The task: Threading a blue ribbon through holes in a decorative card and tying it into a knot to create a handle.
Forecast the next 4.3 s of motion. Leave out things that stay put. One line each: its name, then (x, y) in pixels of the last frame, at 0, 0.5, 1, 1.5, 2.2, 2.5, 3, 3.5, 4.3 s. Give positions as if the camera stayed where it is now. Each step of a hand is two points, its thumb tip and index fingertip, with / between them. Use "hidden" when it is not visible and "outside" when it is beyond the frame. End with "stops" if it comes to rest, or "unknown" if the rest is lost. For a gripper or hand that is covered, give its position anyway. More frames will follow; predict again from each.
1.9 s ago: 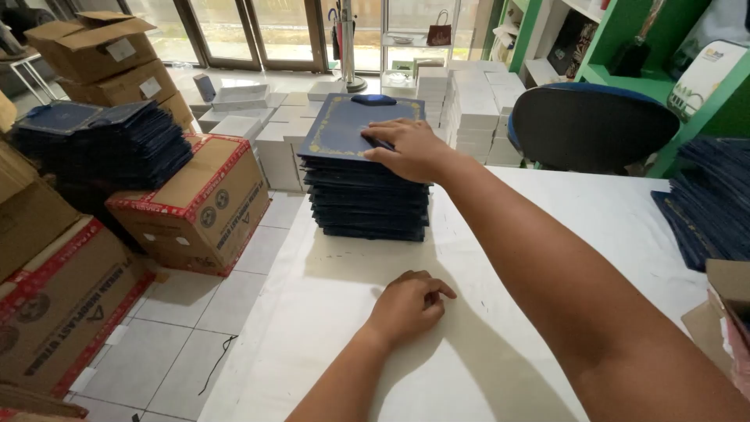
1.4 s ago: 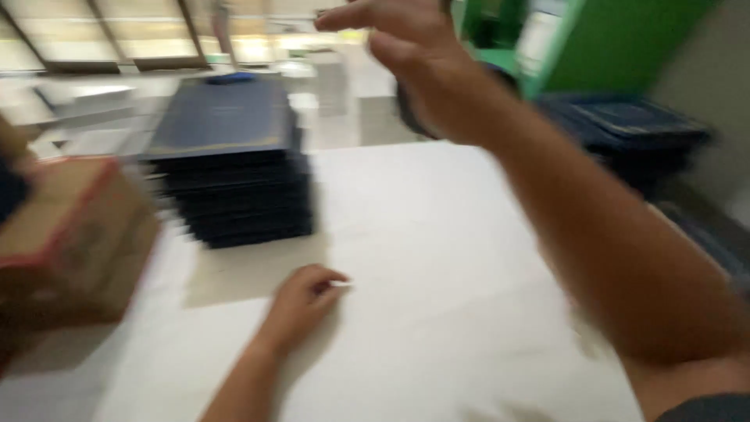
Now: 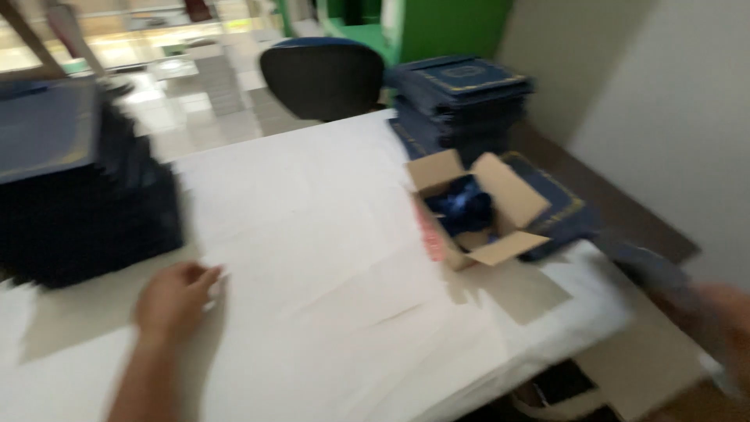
navy card with gold floral border: (662, 287) (412, 310) (400, 311) (397, 314) (378, 316) stops
blue satin ribbon: hidden hidden (597, 231) outside (385, 230) (395, 223) (466, 220) (468, 231) (470, 231)
left hand: (219, 269)/(218, 287) (327, 214)/(330, 221) (408, 336)/(414, 263) (402, 346)/(408, 268) (340, 214)/(365, 221) (341, 213)/(352, 213) (393, 254)/(404, 220) (388, 251)/(397, 245) (391, 252)/(397, 242)
right hand: (631, 324)/(608, 292) (419, 376)/(416, 326) (611, 244)/(613, 215) outside (426, 244)/(427, 232) (460, 218)/(458, 188) (403, 254)/(404, 247) (407, 260)/(414, 259) (401, 255)/(402, 257)

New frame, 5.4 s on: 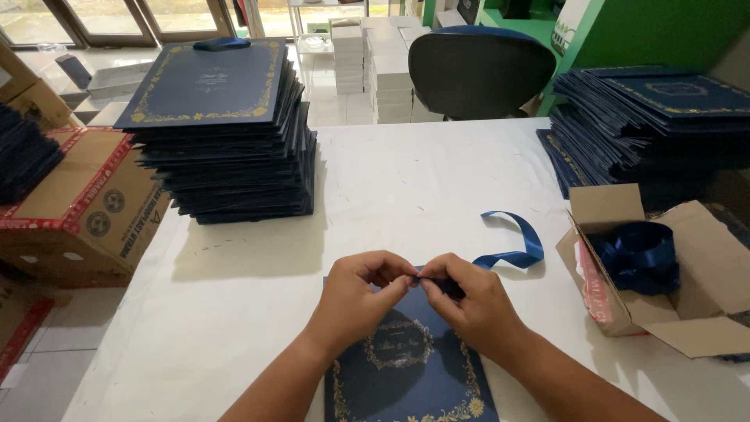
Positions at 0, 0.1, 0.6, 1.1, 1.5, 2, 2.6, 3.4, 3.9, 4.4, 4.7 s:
navy card with gold floral border: (398, 345) (398, 345) (398, 345) (398, 345) (398, 345) (399, 344) (407, 360) (420, 374) stops
blue satin ribbon: (506, 257) (505, 257) (503, 255) (504, 252) (503, 254) (504, 254) (509, 252) (496, 242) stops
left hand: (410, 277)/(419, 278) (408, 275)/(415, 276) (409, 278)/(415, 278) (411, 279)/(418, 277) (408, 274)/(413, 284) (407, 278)/(411, 246) (398, 295)/(396, 270) (398, 286)/(410, 285) stops
right hand: (424, 285)/(421, 277) (424, 285)/(421, 277) (420, 284)/(414, 282) (421, 276)/(420, 277) (419, 281)/(416, 272) (424, 277)/(422, 276) (430, 265)/(431, 263) (416, 296)/(420, 292) stops

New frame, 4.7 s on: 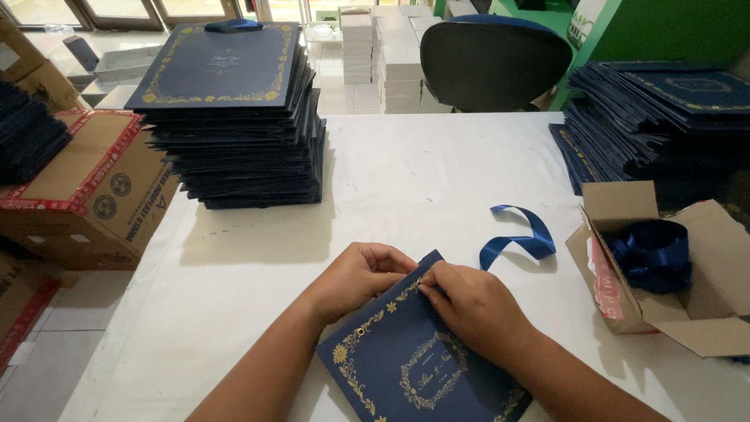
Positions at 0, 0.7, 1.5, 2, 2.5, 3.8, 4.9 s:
navy card with gold floral border: (434, 369) (438, 379) (404, 381) (422, 385) stops
blue satin ribbon: (506, 239) (509, 244) (515, 287) (456, 304) (413, 241) (405, 248) (447, 277)
left hand: (413, 278)/(421, 275) (410, 271)/(420, 262) (363, 236)/(375, 226) (398, 266)/(406, 257) (411, 269)/(416, 216) (427, 256)/(401, 233) (430, 261)/(421, 231)
right hand: (423, 287)/(431, 291) (411, 309)/(409, 251) (409, 325)/(405, 272) (465, 303)/(462, 288) (441, 278)/(440, 286) (434, 277)/(439, 224) (434, 274)/(426, 238)

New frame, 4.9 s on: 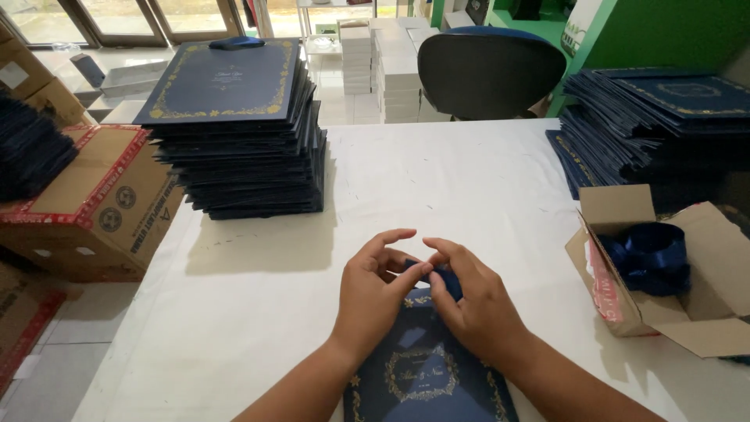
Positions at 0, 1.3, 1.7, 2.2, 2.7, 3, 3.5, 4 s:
blue satin ribbon: (445, 279) (436, 291) (435, 297) stops
left hand: (428, 264)/(419, 234) (420, 268)/(427, 259) (421, 271)/(425, 271) (418, 272)/(424, 274) (420, 275)/(425, 275) (413, 277)/(421, 274) (413, 282)/(424, 284) (420, 274)/(421, 283)
right hand: (433, 276)/(424, 242) (430, 272)/(425, 272) (431, 275)/(427, 273) (430, 273)/(426, 279) (434, 275)/(426, 272) (432, 280)/(425, 278) (430, 274)/(423, 282) (430, 273)/(427, 278)

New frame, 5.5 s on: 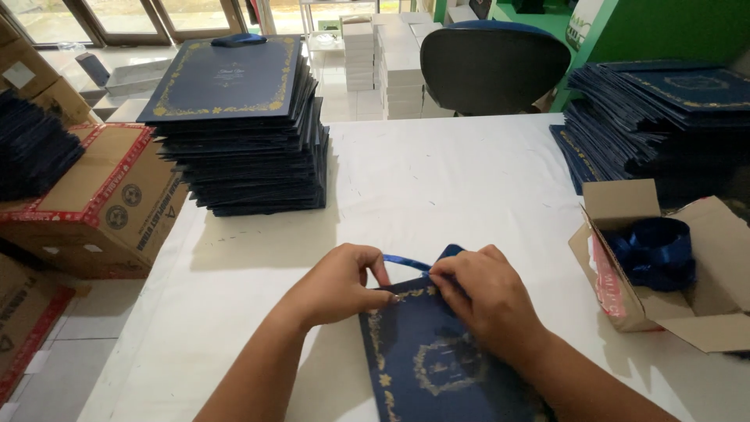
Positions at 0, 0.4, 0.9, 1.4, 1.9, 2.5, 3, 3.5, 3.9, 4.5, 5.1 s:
navy card with gold floral border: (451, 363) (480, 335) (479, 337) (481, 340) (480, 341) (477, 341) (466, 356) (469, 366) (444, 401) (448, 389) (448, 385)
blue satin ribbon: (448, 254) (498, 231) (466, 227) (463, 233) (466, 233) (458, 237) (424, 286) (426, 283) (437, 306) (434, 325) (434, 319)
left hand: (389, 297)/(380, 294) (416, 293)/(398, 289) (418, 287)/(405, 293) (406, 301)/(411, 298) (408, 299)/(412, 298) (410, 293)/(403, 285) (353, 234)/(354, 212) (396, 291)/(385, 304) (404, 292)/(389, 303) (391, 266)/(385, 269) (401, 281)/(390, 290)
right hand: (435, 278)/(435, 275) (427, 296)/(431, 300) (423, 300)/(427, 302) (424, 309)/(432, 311) (424, 309)/(430, 311) (413, 312)/(422, 309) (439, 290)/(427, 242) (460, 260)/(456, 258) (439, 292)/(448, 294) (457, 242)/(457, 245) (450, 283)/(458, 289)

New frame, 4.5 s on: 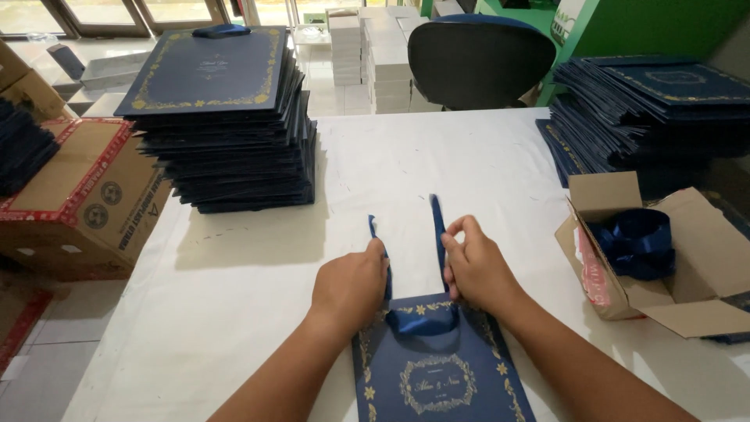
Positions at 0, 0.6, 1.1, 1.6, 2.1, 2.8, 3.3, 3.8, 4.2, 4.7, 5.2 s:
blue satin ribbon: (423, 320) (423, 314) (416, 310) (414, 313) (414, 309) stops
left hand: (379, 262)/(374, 265) (389, 276)/(379, 285) (387, 265)/(375, 267) (389, 232)/(372, 238) (373, 216)/(388, 206) (384, 213)/(385, 212) (398, 225)/(404, 217) (393, 219)/(398, 216) (377, 210)/(383, 208) (359, 204)/(370, 204) (366, 206)/(378, 209)
right hand: (445, 237)/(445, 240) (439, 278)/(446, 283) (435, 259)/(442, 261) (416, 234)/(440, 234) (412, 225)/(422, 219) (414, 228)/(406, 217) (406, 230)/(407, 227) (402, 229)/(402, 221) (404, 231)/(401, 227) (403, 239)/(398, 242) (402, 239)/(398, 243)

